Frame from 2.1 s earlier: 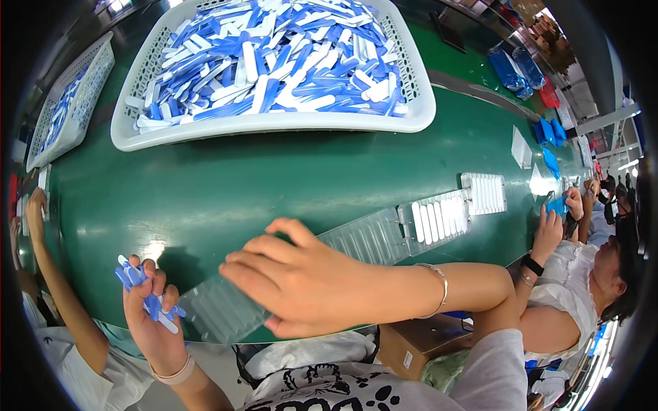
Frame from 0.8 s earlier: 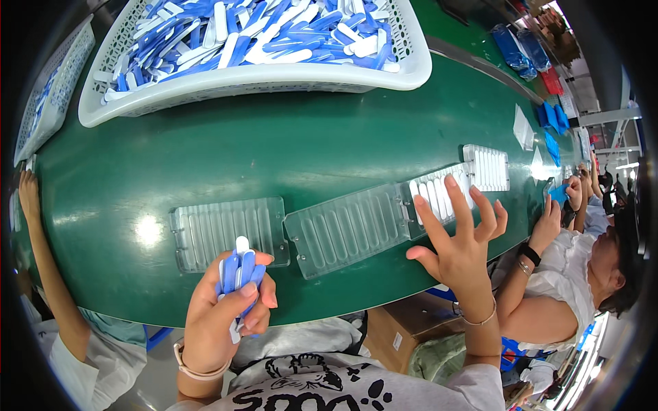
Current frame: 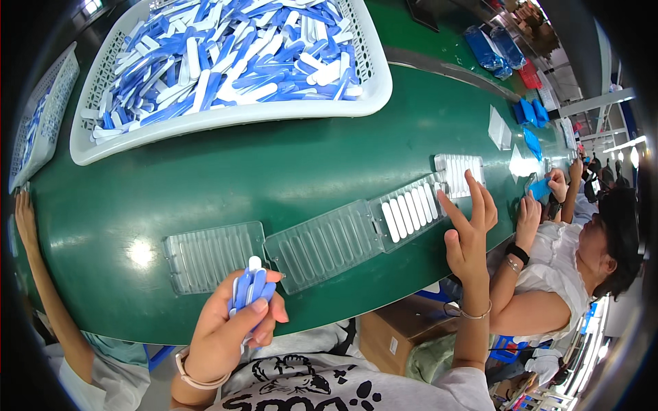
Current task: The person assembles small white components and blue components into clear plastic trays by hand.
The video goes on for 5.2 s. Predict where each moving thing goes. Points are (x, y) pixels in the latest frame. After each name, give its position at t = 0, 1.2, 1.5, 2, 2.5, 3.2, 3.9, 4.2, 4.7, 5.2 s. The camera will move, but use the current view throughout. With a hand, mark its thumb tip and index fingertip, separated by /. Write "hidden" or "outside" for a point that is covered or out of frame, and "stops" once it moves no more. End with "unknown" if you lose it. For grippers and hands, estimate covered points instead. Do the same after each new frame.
bunch of blue and white sticks: (250, 290) (267, 293) (270, 305) (278, 317) (319, 358) (288, 341) (283, 309) (300, 326) (292, 321) (280, 315)
blue and white stick: hidden hidden hidden (366, 258) (358, 234) stops
blue and white stick: hidden hidden hidden hidden hidden (333, 359) (355, 234) stops
blue and white stick: hidden hidden hidden hidden hidden hidden (309, 314) (334, 352) (349, 238) (344, 239)
left hand: (261, 301)/(274, 276) (278, 298)/(298, 287) (290, 310)/(298, 314) (306, 327)/(303, 325) (301, 337)/(310, 326) (321, 363)/(318, 350) (296, 305)/(326, 301) (321, 330)/(338, 326) (303, 321)/(331, 315) (293, 334)/(314, 296)
right hand: (446, 229)/(446, 195) (388, 246)/(393, 245) (364, 275)/(371, 239) (364, 264)/(372, 253) (371, 258)/(377, 251) (353, 358)/(348, 365) (355, 277)/(356, 258) (345, 341)/(337, 337) (353, 230)/(357, 213) (341, 241)/(327, 209)

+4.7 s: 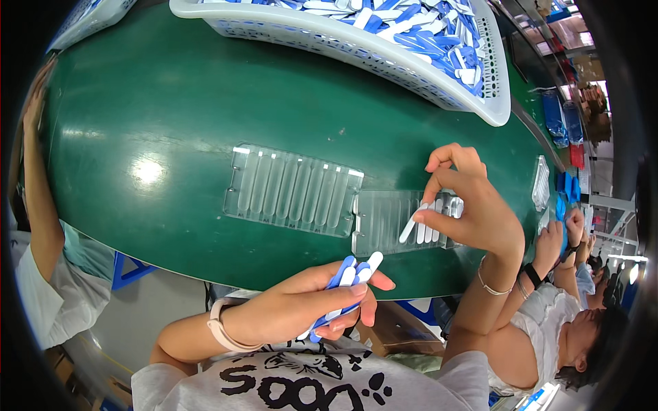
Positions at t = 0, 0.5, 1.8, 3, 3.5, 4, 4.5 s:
bunch of blue and white sticks: (345, 285) (337, 274) (338, 282) (333, 287) (339, 284) (347, 285) (346, 285)
blue and white stick: hidden hidden (478, 229) (401, 215) (407, 217) (407, 225) (404, 220)
left hand: (365, 287)/(385, 289) (351, 297)/(379, 265) (347, 300)/(368, 269) (355, 303)/(362, 288) (360, 300)/(365, 287) (368, 301)/(376, 289) (367, 301)/(374, 289)
right hand: (425, 216)/(437, 201) (416, 221)/(419, 187) (484, 221)/(482, 229) (405, 209)/(404, 192) (420, 212)/(422, 190) (406, 233)/(411, 201) (399, 221)/(406, 200)

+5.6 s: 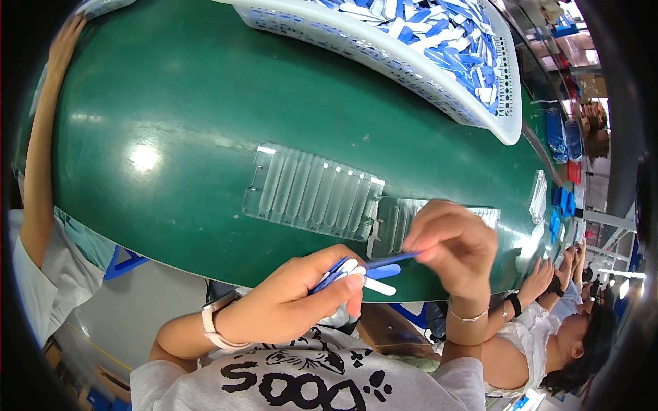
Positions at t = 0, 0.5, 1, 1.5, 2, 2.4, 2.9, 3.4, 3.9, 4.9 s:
bunch of blue and white sticks: (344, 277) (334, 273) (337, 279) (336, 287) (309, 291) (332, 340) (339, 302) (334, 273) (325, 262) (256, 241)
blue and white stick: (393, 259) (408, 230) (410, 229) (413, 228) (413, 228) (413, 228) (413, 228) (413, 228) (413, 228) hidden
blue and white stick: (378, 272) (368, 263) (372, 277) (394, 298) (399, 228) (408, 227) (408, 227) (408, 227) (408, 227) hidden
blue and white stick: hidden hidden hidden hidden (369, 271) (396, 347) (392, 322) (402, 233) (394, 224) (396, 234)
left hand: (356, 279)/(364, 280) (347, 274)/(356, 271) (350, 281)/(360, 285) (358, 289)/(364, 297) (344, 281)/(347, 264) (350, 327)/(380, 337) (372, 316)/(375, 321) (354, 287)/(363, 289) (353, 270)/(356, 259) (294, 251)/(300, 236)
right hand: (416, 249)/(413, 238) (412, 218)/(420, 211) (388, 287)/(388, 264) (408, 305)/(413, 292) (407, 220)/(415, 211) (416, 279)/(438, 266) (404, 352)/(401, 361) (412, 261)/(417, 251) (396, 264)/(400, 241) (379, 262)/(393, 284)

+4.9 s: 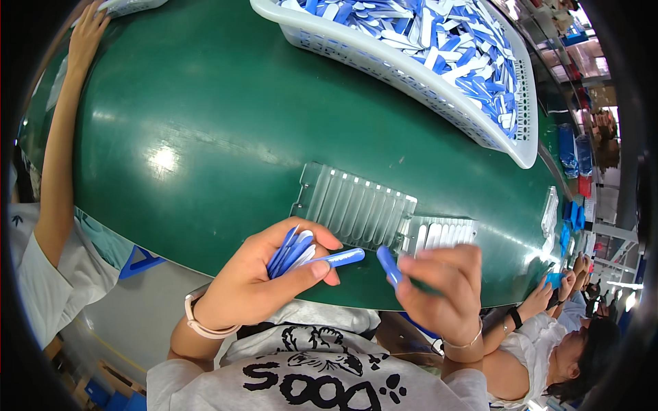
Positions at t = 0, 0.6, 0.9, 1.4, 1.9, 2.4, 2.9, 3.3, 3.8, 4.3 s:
bunch of blue and white sticks: (293, 255) (293, 261) (284, 259) (319, 277) (305, 265) (307, 262) (307, 270) (315, 276) (324, 285) (314, 271)
blue and white stick: (390, 266) (405, 213) (392, 222) (388, 226) stops
blue and white stick: (339, 258) (344, 262) (341, 259) (373, 299) (389, 216) (381, 220) (381, 220) (381, 219) (378, 225) (378, 225)
blue and white stick: hidden hidden hidden hidden hidden hidden hidden (324, 272) (332, 282) (393, 201)
left hand: (329, 265)/(334, 251) (331, 272)/(330, 257) (322, 271)/(315, 265) (356, 300)/(360, 291) (322, 271)/(338, 242) (317, 277)/(331, 256) (318, 288)/(337, 269) (330, 290)/(344, 274) (343, 295)/(357, 293) (327, 280)/(344, 271)
right hand: (402, 275)/(415, 296) (404, 219)/(417, 210) (398, 224)/(401, 192) (396, 285)/(391, 281) (400, 218)/(410, 205) (397, 229)/(414, 196) (392, 225)/(416, 195) (383, 217)/(400, 193) (363, 265)/(347, 254) (407, 208)/(412, 201)

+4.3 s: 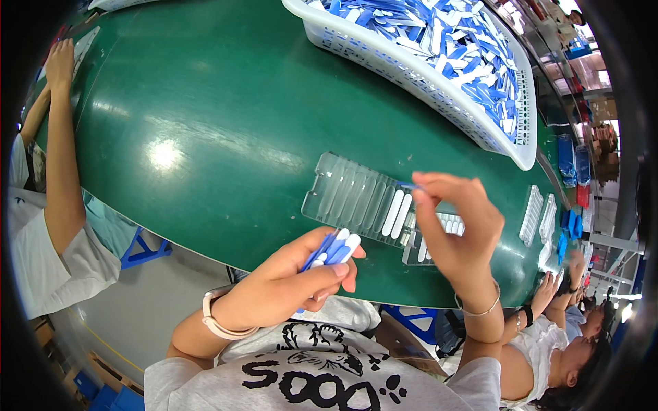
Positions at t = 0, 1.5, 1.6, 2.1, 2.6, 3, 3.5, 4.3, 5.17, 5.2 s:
bunch of blue and white sticks: (330, 255) (305, 239) (298, 233) (293, 234) (293, 243) (298, 251) (319, 271) (336, 254) (311, 247) (313, 247)
blue and white stick: (409, 186) (382, 211) stops
blue and white stick: hidden hidden (379, 193) (372, 208) stops
blue and white stick: hidden (348, 217) (338, 208) (336, 210) (338, 220) (344, 229) (373, 274) (381, 243) (367, 199) (366, 199)
left hand: (343, 263)/(358, 256) (328, 244)/(341, 245) (320, 237)/(336, 236) (308, 243)/(338, 242) (310, 252)/(337, 251) (315, 258)/(341, 258) (340, 265)/(351, 292) (358, 254)/(354, 264) (321, 258)/(347, 240) (323, 259)/(349, 243)
right hand: (419, 197)/(425, 190) (420, 201)/(429, 195) (398, 216)/(402, 207) (370, 241)/(389, 219) (376, 251)/(387, 216) (385, 244)/(398, 206) (395, 276)/(389, 263) (406, 234)/(399, 220) (377, 191)/(385, 176) (374, 193)/(381, 177)

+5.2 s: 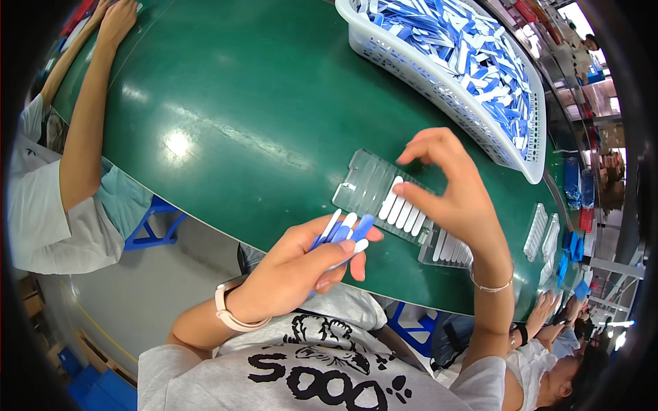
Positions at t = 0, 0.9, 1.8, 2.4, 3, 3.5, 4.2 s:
bunch of blue and white sticks: (341, 235) (343, 238) (332, 230) (322, 216) (373, 249) (355, 244) (362, 248)
blue and white stick: hidden (413, 178) (387, 188) (385, 191) stops
blue and white stick: hidden hidden (366, 238) (365, 222) (376, 188) (372, 191) (371, 193)
left hand: (351, 246)/(374, 235) (366, 245)/(387, 236) (366, 250)/(361, 226) (352, 223)/(364, 222) (349, 259)/(376, 198) (336, 256)/(364, 201) (344, 250)/(370, 220)
right hand: (399, 192)/(406, 177) (423, 165)/(422, 163) (393, 188)/(402, 163) (380, 218)/(374, 200) (390, 171)/(396, 160) (389, 188)/(386, 156) (384, 257)/(384, 249)

